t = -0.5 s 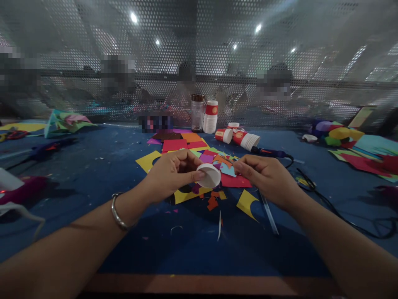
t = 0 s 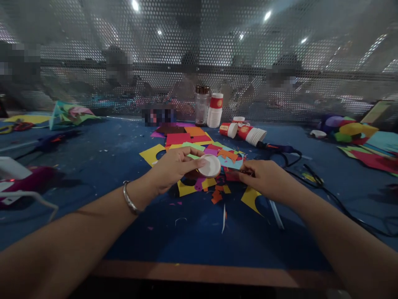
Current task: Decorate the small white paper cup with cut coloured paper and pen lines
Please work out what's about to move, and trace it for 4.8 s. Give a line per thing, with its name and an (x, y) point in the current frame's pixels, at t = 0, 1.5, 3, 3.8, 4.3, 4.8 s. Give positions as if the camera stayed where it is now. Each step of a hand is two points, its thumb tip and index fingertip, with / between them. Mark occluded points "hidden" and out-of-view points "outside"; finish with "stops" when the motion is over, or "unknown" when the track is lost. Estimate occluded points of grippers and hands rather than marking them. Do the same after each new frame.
small white paper cup with yellow paper disc: (210, 166) (223, 167) (213, 174) (212, 176) (219, 164) (218, 166)
left hand: (213, 165)/(205, 160) (214, 159)/(208, 175) (192, 176)/(207, 177) (215, 182)/(212, 162) (215, 172)/(227, 150) (211, 174)/(229, 143)
right hand: (234, 173)/(247, 181) (225, 174)/(227, 176) (233, 156)/(240, 161) (236, 160)/(237, 167) (230, 159)/(238, 168) (227, 162)/(234, 168)

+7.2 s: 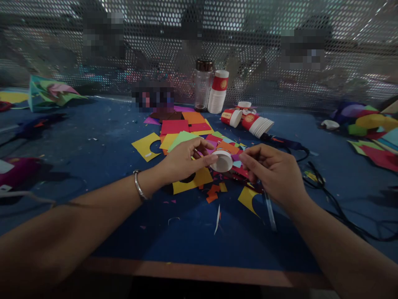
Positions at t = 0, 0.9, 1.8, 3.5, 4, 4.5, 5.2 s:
small white paper cup with yellow paper disc: (221, 161) (227, 154) (229, 154) (204, 148) (205, 151) (201, 154) (211, 142)
yellow paper sheet with round hole: (192, 179) (192, 179) (191, 156) (176, 138) stops
dark blue hot glue gun: (284, 143) (284, 143) (284, 143) (284, 143) (287, 147) (298, 139) (323, 118)
left hand: (218, 158)/(213, 153) (194, 159)/(184, 152) (188, 153)/(182, 152) (207, 150)/(202, 151) (208, 153)/(202, 153) (203, 155)/(198, 151) (211, 145)/(206, 140)
right hand: (236, 156)/(241, 162) (249, 154)/(248, 158) (249, 152)/(250, 157) (274, 137)/(277, 141) (290, 137)/(286, 147) unknown

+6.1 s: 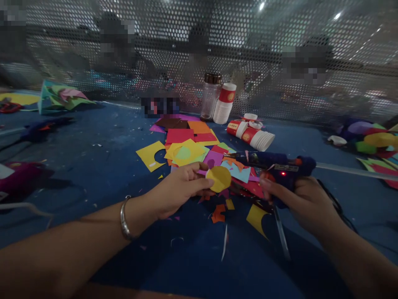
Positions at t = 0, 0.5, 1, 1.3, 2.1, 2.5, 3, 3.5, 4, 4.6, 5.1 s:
small white paper cup with yellow paper disc: (218, 179) (211, 172) (209, 169) stops
dark blue hot glue gun: (280, 165) (281, 166) (280, 166) (278, 167) (276, 173) (276, 175) (276, 176) (276, 176) (277, 176) (278, 176) (281, 175)
left hand: (217, 181)/(217, 171) (210, 177)/(206, 157) (202, 175)/(211, 162) (202, 170)/(212, 159) (198, 168)/(213, 168) (200, 168)/(215, 171) stops
right hand: (257, 180)/(268, 202) (259, 180)/(270, 202) (256, 182)/(270, 204) (256, 182)/(271, 207) (254, 187)/(269, 208) (256, 189)/(270, 213) (256, 190)/(252, 203) (256, 188)/(248, 195) (257, 188)/(247, 189) (257, 187)/(249, 193) (261, 187)/(263, 205)

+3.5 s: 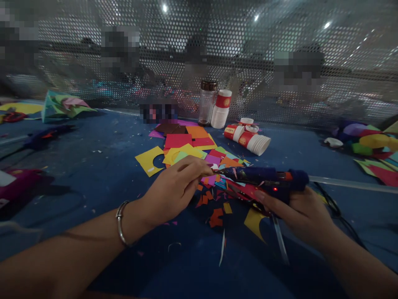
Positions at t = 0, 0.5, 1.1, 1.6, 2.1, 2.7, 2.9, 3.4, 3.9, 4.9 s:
small white paper cup with yellow paper disc: (207, 173) (207, 173) (208, 172) (208, 171) (204, 172) (207, 180) (206, 182) (202, 179) (200, 175) (211, 182)
dark blue hot glue gun: (271, 179) (272, 179) (273, 179) (276, 177) (286, 172) (281, 171) (281, 169) (288, 166) (283, 167) (272, 179)
left hand: (197, 174)/(211, 175) (197, 174)/(212, 176) (198, 174)/(211, 177) (198, 174)/(212, 174) (197, 175)/(204, 148) (208, 173)/(208, 171) (209, 173)/(206, 172) (207, 166)/(205, 166) (201, 160)/(203, 166) (207, 171)/(214, 176)
right hand: (252, 191)/(245, 198) (253, 191)/(244, 192) (253, 190)/(246, 196) (256, 189)/(260, 208) (262, 186)/(275, 208) (259, 184)/(274, 208) (258, 183)/(274, 206) (262, 181)/(274, 204) (260, 183)/(276, 207) (254, 191)/(265, 202)

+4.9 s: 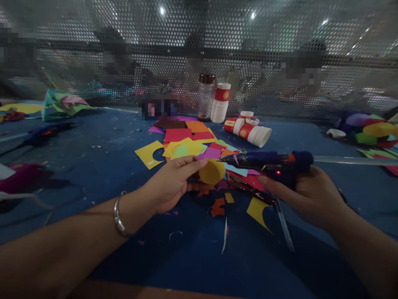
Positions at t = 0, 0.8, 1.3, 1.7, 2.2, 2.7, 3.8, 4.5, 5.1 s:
small white paper cup with yellow paper disc: (211, 171) (214, 175) (214, 175) (214, 175) (210, 167) (209, 165) (208, 163) stops
dark blue hot glue gun: (274, 164) (271, 169) (271, 169) (273, 170) (281, 168) (276, 168) (278, 169) (316, 142) (297, 146)
left hand: (207, 160)/(214, 165) (212, 161)/(218, 168) (211, 161)/(217, 169) (212, 162)/(217, 170) (207, 155)/(212, 161) (204, 153)/(208, 159) (206, 151)/(207, 158) (200, 149)/(204, 156) (201, 149)/(203, 157)
right hand: (256, 177)/(268, 188) (259, 178)/(279, 199) (260, 178)/(283, 199) (259, 178)/(284, 197) (262, 175)/(278, 196) (262, 176)/(273, 191) (264, 176)/(284, 194) (286, 150)/(304, 170) (283, 145)/(281, 150)

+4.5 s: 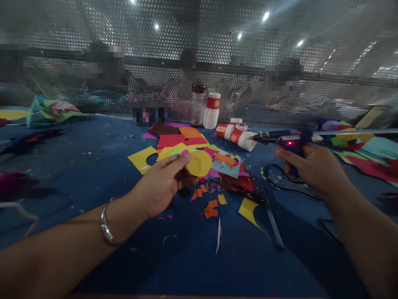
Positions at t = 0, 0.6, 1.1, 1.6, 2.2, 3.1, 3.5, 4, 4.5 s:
dark blue hot glue gun: (289, 141) (279, 147) (261, 159) stops
left hand: (193, 153)/(197, 158) (193, 152)/(196, 160) (200, 155)/(201, 163) (200, 152)/(197, 162) (197, 153)/(196, 163) (198, 152)/(197, 162) (194, 158)/(200, 162) (192, 159)/(205, 161) (195, 157)/(208, 159)
right hand: (271, 151)/(287, 169) (269, 148)/(268, 153) (265, 153)/(268, 159) (218, 205)/(214, 201) (218, 206)/(213, 207) (217, 207)/(213, 211) (229, 187)/(228, 191) (220, 182)/(219, 181) (220, 182)/(224, 179)

